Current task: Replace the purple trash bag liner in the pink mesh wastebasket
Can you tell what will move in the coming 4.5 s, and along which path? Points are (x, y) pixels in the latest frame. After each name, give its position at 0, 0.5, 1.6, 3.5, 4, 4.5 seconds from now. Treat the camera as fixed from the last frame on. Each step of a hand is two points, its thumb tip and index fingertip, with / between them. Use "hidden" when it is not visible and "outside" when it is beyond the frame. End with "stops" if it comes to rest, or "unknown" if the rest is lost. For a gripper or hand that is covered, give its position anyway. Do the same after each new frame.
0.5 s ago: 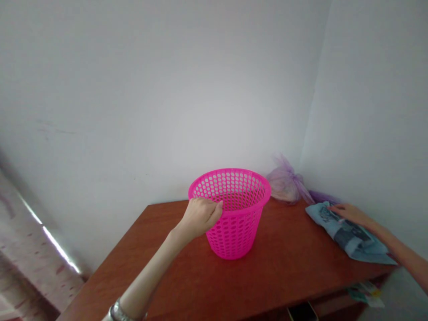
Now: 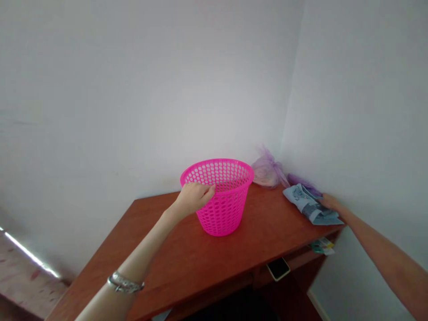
empty purple trash bag liner: (305, 185) (308, 172) (220, 283) hidden (138, 119) (213, 118)
right hand: (318, 200)/(319, 202) (323, 163)/(323, 166) (287, 243)/(265, 228) unknown

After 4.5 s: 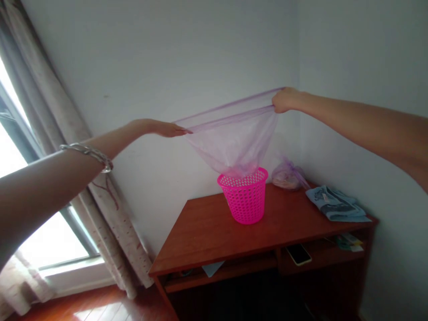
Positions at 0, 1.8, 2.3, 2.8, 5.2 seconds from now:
empty purple trash bag liner: (233, 138) hidden (249, 193) (246, 195) (241, 206)

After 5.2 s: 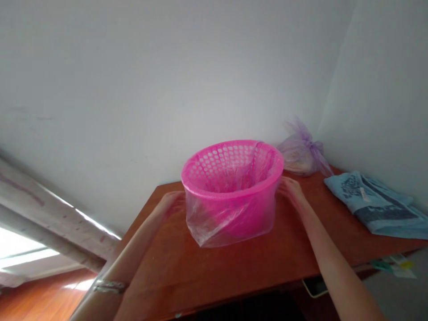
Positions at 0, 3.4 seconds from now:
empty purple trash bag liner: (231, 198) (241, 202)
right hand: (278, 178)/(277, 178) (204, 140)/(207, 130)

